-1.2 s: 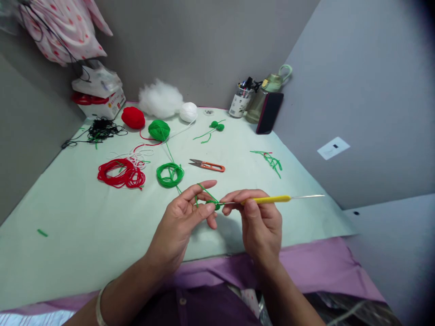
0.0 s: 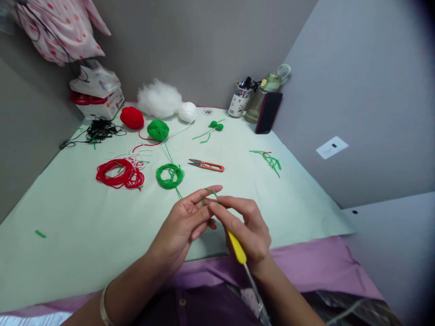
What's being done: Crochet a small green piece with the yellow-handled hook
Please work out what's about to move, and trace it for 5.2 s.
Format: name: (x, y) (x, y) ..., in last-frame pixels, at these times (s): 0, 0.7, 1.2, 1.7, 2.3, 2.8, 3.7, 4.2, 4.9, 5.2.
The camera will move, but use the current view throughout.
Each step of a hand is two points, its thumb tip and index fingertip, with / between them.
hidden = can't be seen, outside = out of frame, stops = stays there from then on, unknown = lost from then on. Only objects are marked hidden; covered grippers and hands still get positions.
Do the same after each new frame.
yellow-handled crochet hook: (237, 248) (264, 198) (274, 219) (270, 202) (264, 209) (265, 200) (257, 194) (258, 192) (261, 246) (239, 258)
small green crochet piece: (217, 208) (218, 206) (215, 206) (213, 205) (216, 206) (209, 202) (219, 210) (217, 208) (212, 207) (214, 203)
left hand: (223, 198)/(223, 187) (218, 201)/(220, 193) (215, 202)/(216, 189) (217, 200)/(216, 183) (219, 201)/(220, 186) (215, 198)/(213, 183) (222, 209)/(219, 189) (217, 199)/(219, 193) (218, 206)/(212, 190) (219, 200)/(214, 183)
right hand: (219, 216)/(211, 208) (242, 197)/(231, 199) (239, 211)/(226, 207) (244, 200)/(231, 203) (233, 202)/(223, 202) (238, 197)/(228, 198) (239, 194)/(229, 199) (243, 193)/(233, 199) (229, 222)/(214, 216) (215, 223)/(209, 213)

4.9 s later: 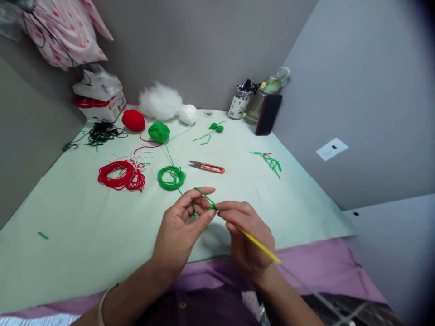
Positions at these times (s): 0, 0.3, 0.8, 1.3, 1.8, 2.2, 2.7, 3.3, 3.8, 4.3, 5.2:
yellow-handled crochet hook: (261, 246) (239, 259) (262, 199) (263, 223) (261, 203) (261, 202) (269, 200) (244, 264) (268, 205) (246, 241) (272, 208)
left hand: (218, 208)/(212, 192) (220, 202)/(214, 185) (216, 203)/(216, 188) (218, 200)/(219, 189) (219, 201)/(219, 193) (220, 201)/(219, 195) (216, 201)/(218, 196) (223, 209)/(218, 193) (212, 197)/(209, 181) (219, 199)/(219, 187) (213, 202)/(214, 189)
right hand: (229, 223)/(215, 217) (216, 225)/(210, 215) (245, 198)/(234, 203) (231, 209)/(222, 201) (235, 201)/(227, 202) (237, 199)/(228, 202) (244, 200)/(234, 206) (219, 222)/(205, 214) (245, 199)/(235, 203) (223, 214)/(214, 205) (242, 203)/(228, 203)

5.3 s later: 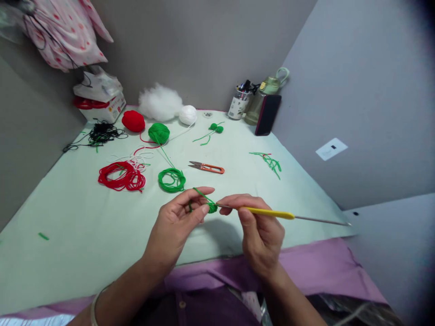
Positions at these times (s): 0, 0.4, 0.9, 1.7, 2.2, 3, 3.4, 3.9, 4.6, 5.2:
yellow-handled crochet hook: (272, 213) (268, 198) (268, 203) (271, 207) (263, 224) (268, 203) (273, 217) (230, 257) (260, 206) (268, 204)
left hand: (211, 204)/(213, 190) (212, 205)/(214, 192) (212, 204)/(214, 194) (212, 198)/(213, 184) (217, 199)/(220, 191) (214, 202)/(214, 194) (212, 205)/(214, 196) (216, 202)/(214, 188) (215, 200)/(216, 190) (222, 208)/(216, 191)
right hand: (239, 208)/(227, 205) (247, 198)/(235, 202) (243, 203)/(230, 205) (243, 202)/(229, 202) (231, 210)/(222, 203) (244, 201)/(230, 204) (240, 210)/(228, 209) (214, 222)/(202, 214) (232, 199)/(222, 201) (236, 198)/(223, 201)

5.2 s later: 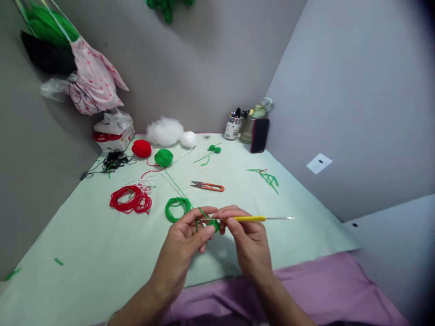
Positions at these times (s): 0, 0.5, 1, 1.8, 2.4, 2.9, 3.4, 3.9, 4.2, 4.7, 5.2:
yellow-handled crochet hook: (249, 219) (242, 224) (229, 222) (226, 203) (243, 221) (245, 226) (222, 247) (236, 211) (236, 204) (242, 234) (242, 212)
small green crochet piece: (214, 225) (202, 228) (197, 224) (195, 223) (196, 222) (196, 219) (196, 225) (201, 217) (201, 221) stops
left hand: (217, 224)/(214, 211) (203, 216)/(204, 197) (201, 221)/(202, 204) (193, 211)/(198, 206) (195, 212)/(199, 209) (197, 211)/(201, 199) (200, 211)/(203, 200) (201, 213)/(201, 202) (199, 214)/(202, 206) (199, 217)/(198, 207) (198, 213)/(199, 200)
right hand: (227, 216)/(218, 218) (216, 220)/(205, 223) (204, 216)/(193, 217) (218, 201)/(208, 212) (220, 217)/(205, 219) (220, 219)/(207, 216) (209, 227)/(196, 217) (215, 209)/(206, 213) (224, 205)/(213, 212) (217, 226)/(203, 227) (221, 211)/(210, 216)

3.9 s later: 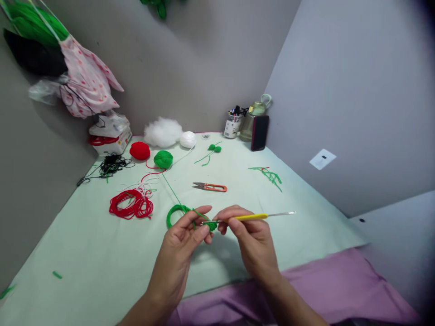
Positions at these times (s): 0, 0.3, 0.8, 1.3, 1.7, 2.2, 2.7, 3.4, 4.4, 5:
yellow-handled crochet hook: (251, 217) (250, 210) (262, 245) (258, 219) (256, 242) (250, 214) (259, 248) (252, 245) (258, 218) (263, 231)
coil of green yarn: (179, 217) (179, 217) (179, 217) (179, 217) (183, 223) (180, 219) (180, 219) hidden hidden (206, 242)
right hand: (227, 217)/(217, 221) (237, 211)/(225, 219) (231, 235)/(216, 238) (234, 218)/(222, 224) (227, 229)/(216, 225) (234, 214)/(221, 219) (229, 237)/(214, 235) (222, 233)/(209, 228) (237, 219)/(225, 224) (236, 227)/(223, 226)

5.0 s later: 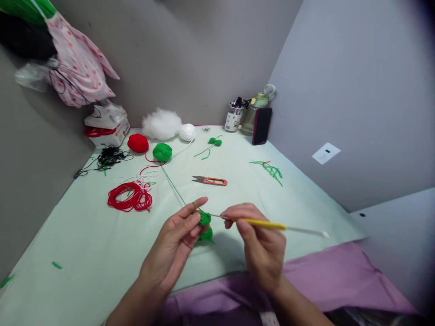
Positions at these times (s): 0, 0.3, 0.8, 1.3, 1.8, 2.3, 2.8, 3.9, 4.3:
yellow-handled crochet hook: (265, 224) (253, 215) (259, 208) (251, 203) (234, 277) (255, 218) (250, 214) (261, 214) (250, 227)
small green crochet piece: (205, 218) (210, 222) (207, 222) (212, 224) (210, 221) (212, 222) (213, 223) (207, 220) (213, 223)
coil of green yarn: (204, 235) (205, 236) (201, 236) (196, 239) (194, 226) (195, 225) (197, 225) (202, 236) (202, 238)
left hand: (206, 211)/(207, 200) (211, 216)/(208, 203) (209, 215)/(209, 202) (211, 218)/(212, 206) (212, 218)/(208, 198) (214, 218)/(211, 204) (213, 219)/(210, 208) (208, 215)/(208, 201) (215, 219)/(211, 203)
right hand: (235, 220)/(222, 218) (229, 213)/(215, 215) (236, 209)/(225, 213) (237, 204)/(226, 213) (217, 237)/(199, 232) (227, 216)/(214, 216) (227, 213)/(217, 217) (234, 215)/(222, 217) (221, 221)/(209, 218)

